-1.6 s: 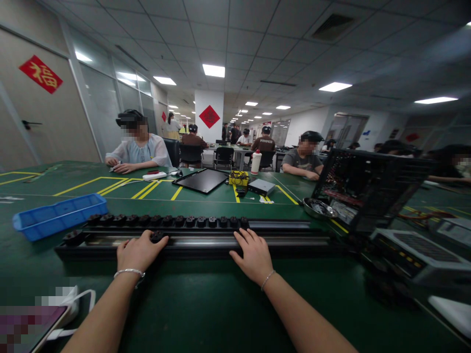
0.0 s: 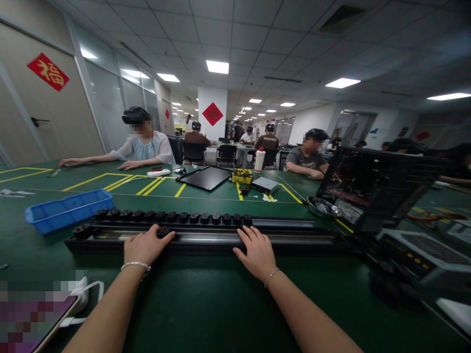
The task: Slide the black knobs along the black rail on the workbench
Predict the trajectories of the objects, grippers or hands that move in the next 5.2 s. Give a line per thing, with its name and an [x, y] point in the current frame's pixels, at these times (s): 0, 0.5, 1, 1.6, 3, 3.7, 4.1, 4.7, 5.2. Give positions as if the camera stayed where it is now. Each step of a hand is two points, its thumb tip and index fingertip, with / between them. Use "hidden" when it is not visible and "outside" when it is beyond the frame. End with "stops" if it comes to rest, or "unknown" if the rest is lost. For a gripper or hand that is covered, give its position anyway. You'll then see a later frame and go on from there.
right hand: [235, 248]/[238, 230] [236, 248]/[238, 230] [236, 248]/[238, 230] [236, 248]/[239, 230] [236, 248]/[239, 237] stops

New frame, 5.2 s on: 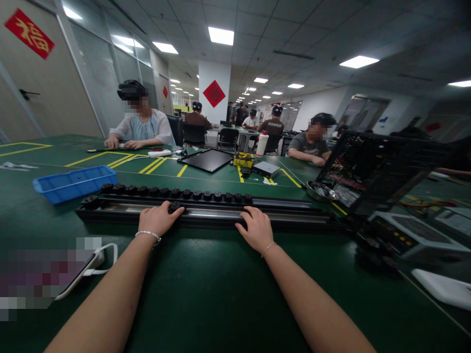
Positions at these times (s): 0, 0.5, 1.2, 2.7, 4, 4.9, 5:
black round knob: [174, 207] [177, 207] [178, 207] [191, 208] [192, 209] [198, 209] [198, 209]
left hand: [183, 208]/[170, 209] [185, 209]/[171, 208] [184, 209]/[173, 210] [187, 212]/[183, 216] [186, 211]/[184, 215] [198, 223]/[192, 214] [199, 224]/[192, 214]

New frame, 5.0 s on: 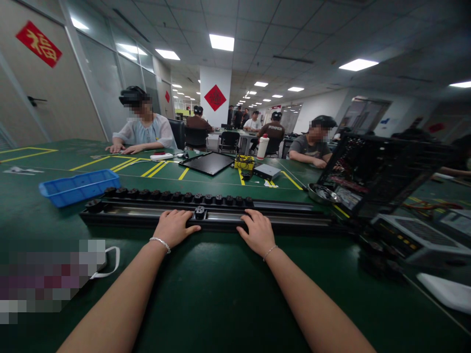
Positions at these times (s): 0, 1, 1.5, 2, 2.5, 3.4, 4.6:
left hand: [200, 227]/[193, 217] [203, 225]/[194, 216] [203, 226]/[201, 208] stops
right hand: [239, 227]/[241, 219] [215, 232]/[211, 217] stops

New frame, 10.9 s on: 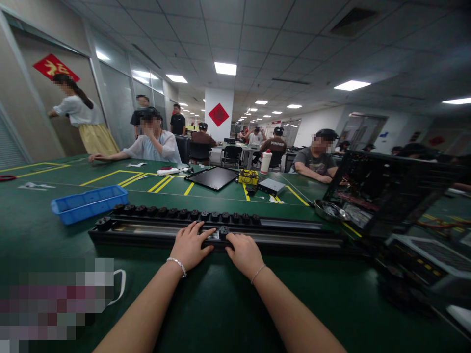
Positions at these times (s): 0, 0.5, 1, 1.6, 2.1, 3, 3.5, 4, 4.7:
black round knob: [224, 232] [225, 233] [226, 233] [227, 233] [227, 233] [231, 233] [234, 233] stops
right hand: [228, 249]/[227, 242] [231, 248]/[229, 242] [231, 248]/[229, 243] [231, 248]/[230, 243] [231, 247]/[231, 243] [238, 248]/[235, 242] [239, 248]/[237, 243] stops

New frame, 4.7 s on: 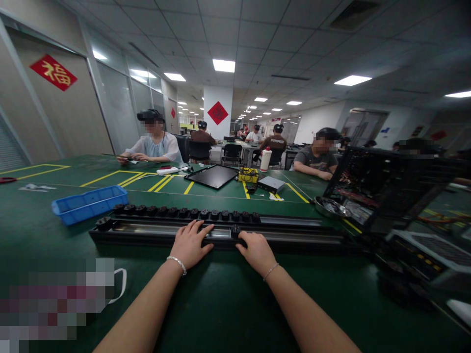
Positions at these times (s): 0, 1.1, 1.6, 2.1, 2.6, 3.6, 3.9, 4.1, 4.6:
black round knob: [235, 231] [238, 231] [241, 232] [240, 232] [243, 232] stops
right hand: [239, 246]/[239, 241] [242, 246]/[241, 241] [242, 245]/[243, 241] [247, 246]/[244, 240] [247, 246]/[247, 241] [252, 245]/[248, 240] stops

